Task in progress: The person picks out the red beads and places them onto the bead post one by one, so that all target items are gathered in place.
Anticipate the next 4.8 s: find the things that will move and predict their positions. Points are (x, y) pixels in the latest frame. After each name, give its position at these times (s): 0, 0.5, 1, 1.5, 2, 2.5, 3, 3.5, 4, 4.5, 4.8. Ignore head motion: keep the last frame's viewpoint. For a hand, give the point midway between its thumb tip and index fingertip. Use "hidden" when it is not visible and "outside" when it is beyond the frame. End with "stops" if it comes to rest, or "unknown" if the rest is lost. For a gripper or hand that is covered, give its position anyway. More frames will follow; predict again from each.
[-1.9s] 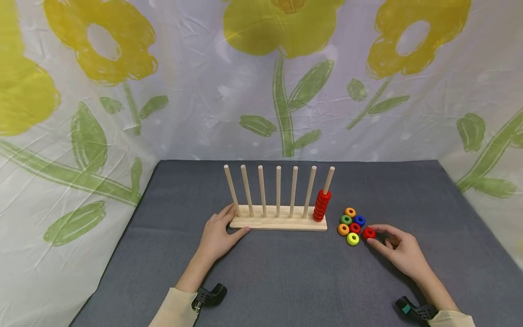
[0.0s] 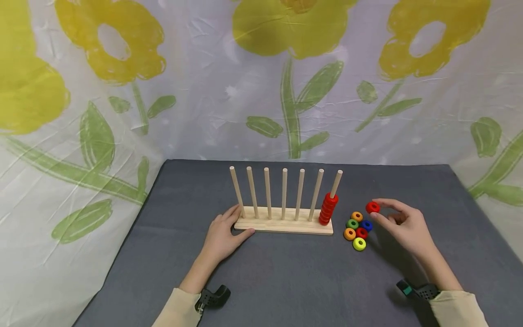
red wooden bead: (373, 207) (369, 202) (365, 196) (360, 190) (355, 183) (353, 178) (355, 171) (350, 164) (349, 164) (344, 167) (342, 167)
right hand: (363, 209) (360, 203) (356, 197) (352, 191) (348, 185) (346, 179) (347, 173) (344, 167) (342, 166) (337, 169) (335, 169)

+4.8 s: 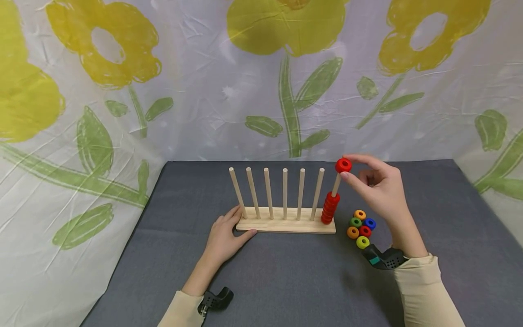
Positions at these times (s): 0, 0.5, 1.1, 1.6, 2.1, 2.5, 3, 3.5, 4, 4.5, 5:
red wooden bead: (343, 165) (341, 169) (340, 171) (340, 172) (340, 171) (340, 172) (339, 172) (334, 192) stops
right hand: (336, 168) (335, 172) (334, 174) (332, 175) (332, 175) (332, 175) (332, 175) (333, 175) (332, 176) (343, 173) (363, 190)

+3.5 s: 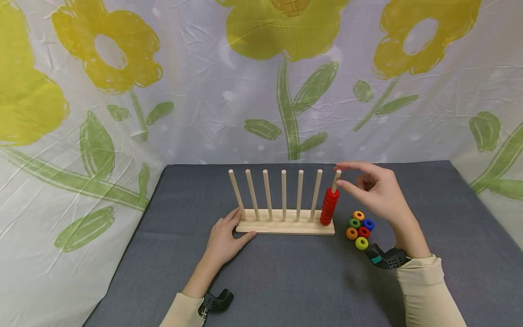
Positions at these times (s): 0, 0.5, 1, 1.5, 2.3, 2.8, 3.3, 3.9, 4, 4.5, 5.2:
right hand: (331, 176) (330, 177) (341, 174) (360, 191) (365, 233) (361, 234) (355, 233) stops

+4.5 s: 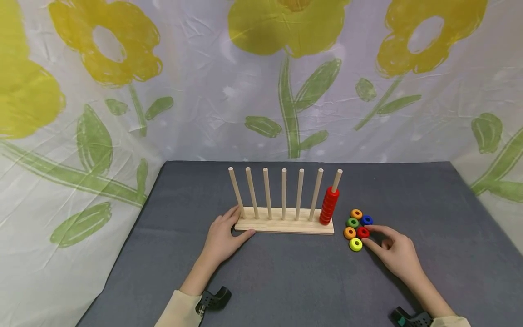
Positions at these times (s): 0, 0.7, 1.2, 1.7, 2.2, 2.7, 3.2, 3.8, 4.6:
red wooden bead: (363, 233) (365, 231) (366, 230) (366, 230) (362, 224) (355, 208) (353, 195) (346, 182) (350, 163)
right hand: (354, 232) (356, 231) (356, 230) (355, 230) (353, 223) (347, 209) (344, 196) (338, 183) (343, 165)

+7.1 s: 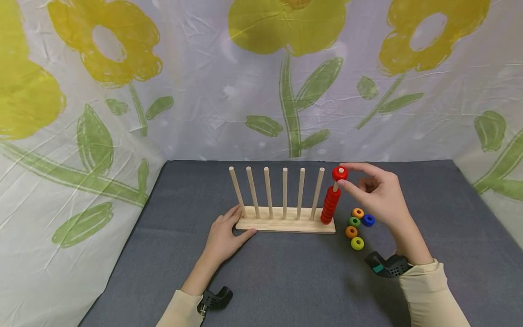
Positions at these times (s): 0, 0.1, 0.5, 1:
red wooden bead: (340, 174) (340, 174) (335, 186) (335, 186)

